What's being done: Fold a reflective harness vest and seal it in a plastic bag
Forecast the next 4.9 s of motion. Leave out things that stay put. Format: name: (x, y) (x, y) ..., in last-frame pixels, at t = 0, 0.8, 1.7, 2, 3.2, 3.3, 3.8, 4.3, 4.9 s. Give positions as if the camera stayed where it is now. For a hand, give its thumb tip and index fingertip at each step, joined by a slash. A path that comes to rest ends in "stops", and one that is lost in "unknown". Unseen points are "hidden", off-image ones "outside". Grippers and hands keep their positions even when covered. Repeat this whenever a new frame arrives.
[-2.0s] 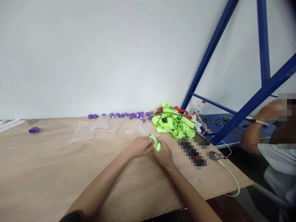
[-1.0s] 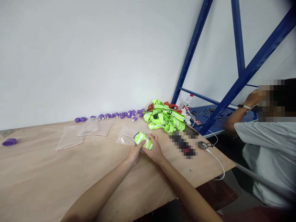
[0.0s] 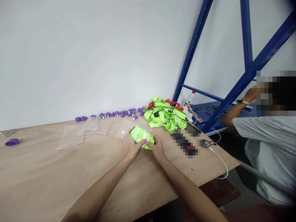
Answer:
folded neon reflective harness vest: (142, 137) (139, 134) (136, 131) (136, 131) (158, 162) (162, 171) (149, 167) (148, 175) (147, 179)
clear plastic zip bag: (132, 134) (135, 133) (134, 131) (136, 132) (157, 159) (161, 168) (148, 166) (147, 173) (146, 177)
left hand: (146, 139)/(143, 136) (148, 141)/(145, 137) (145, 141)/(141, 135) (145, 141)/(143, 137) (143, 139)/(145, 150) (146, 145)/(148, 141) (149, 150)/(146, 151) (147, 157)/(147, 155) (149, 160)/(149, 155)
right hand: (145, 141)/(148, 136) (146, 140)/(145, 137) (143, 144)/(143, 142) (143, 145)/(143, 145) (167, 148)/(163, 143) (167, 150)/(163, 145) (165, 155)/(164, 152) (163, 154)/(163, 155) (162, 159)/(162, 157)

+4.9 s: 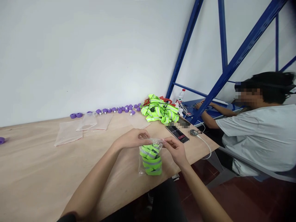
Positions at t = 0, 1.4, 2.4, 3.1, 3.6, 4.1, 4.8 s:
folded neon reflective harness vest: (151, 159) (150, 162) (153, 163) (154, 166) (153, 166) (154, 164) (125, 124)
clear plastic zip bag: (151, 157) (149, 161) (152, 162) (153, 165) (153, 165) (154, 163) (125, 126)
left hand: (153, 143)/(151, 141) (153, 143)/(154, 145) (153, 144)/(153, 145) (155, 146)/(155, 148) (154, 146)/(155, 148) (150, 147)/(152, 148) (122, 120)/(122, 120)
right hand: (163, 142)/(162, 142) (159, 145)/(158, 144) (158, 144)/(158, 143) (158, 145)/(157, 145) (157, 146)/(157, 146) (158, 145)/(158, 145) (161, 142)/(159, 142)

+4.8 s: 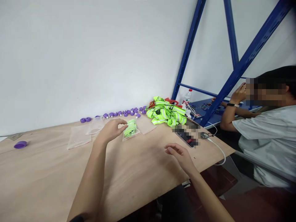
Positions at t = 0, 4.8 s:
left hand: (127, 125)/(127, 125) (111, 117)/(116, 121)
right hand: (168, 147)/(166, 147) (142, 119)/(142, 119)

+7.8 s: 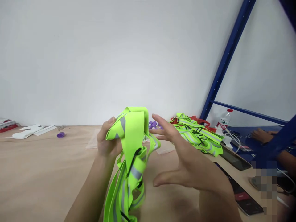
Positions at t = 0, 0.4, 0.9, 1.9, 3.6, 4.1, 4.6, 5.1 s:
neon reflective harness vest with black buckles: (134, 155) (146, 151) (141, 157) (132, 153) (130, 161) (134, 153) (134, 168) (145, 183)
right hand: (150, 179)/(152, 118) (156, 135)/(157, 132) (192, 114)/(194, 118) (143, 146)/(142, 122) (181, 115)/(175, 118) (198, 114)/(196, 127) (204, 182)/(203, 178) (194, 177)/(194, 184)

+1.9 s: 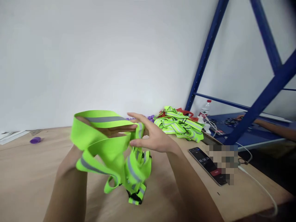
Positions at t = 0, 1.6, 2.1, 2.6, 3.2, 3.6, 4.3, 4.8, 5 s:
neon reflective harness vest with black buckles: (118, 151) (115, 159) (121, 150) (119, 166) (136, 176) (134, 180) (129, 189) (129, 191) (129, 193)
right hand: (129, 142)/(127, 117) (166, 107)/(160, 110) (182, 105)/(180, 118) (188, 167)/(187, 163) (180, 164)/(180, 170) unknown

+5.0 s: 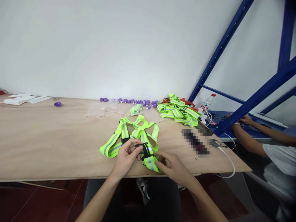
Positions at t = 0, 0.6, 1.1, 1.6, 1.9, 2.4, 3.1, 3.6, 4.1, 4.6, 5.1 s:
neon reflective harness vest with black buckles: (133, 141) (132, 140) (134, 142) (133, 142) (133, 143) (134, 143) (135, 138) (139, 134) (132, 141) (137, 148) (137, 145)
left hand: (143, 146)/(141, 144) (141, 147)/(136, 149) (140, 149)/(138, 149) (140, 150)/(138, 151) (137, 151)/(137, 152) (146, 155)/(143, 155) (142, 149)/(142, 140) (114, 137)/(117, 137) unknown
right hand: (156, 161)/(153, 156) (158, 157)/(160, 164) (155, 154)/(150, 144) (155, 153)/(157, 156) (151, 150)/(152, 154) (150, 164)/(145, 142) (164, 150)/(158, 140) (155, 143)/(150, 138) (148, 135)/(146, 128) (162, 134)/(155, 122) (165, 150)/(166, 132)

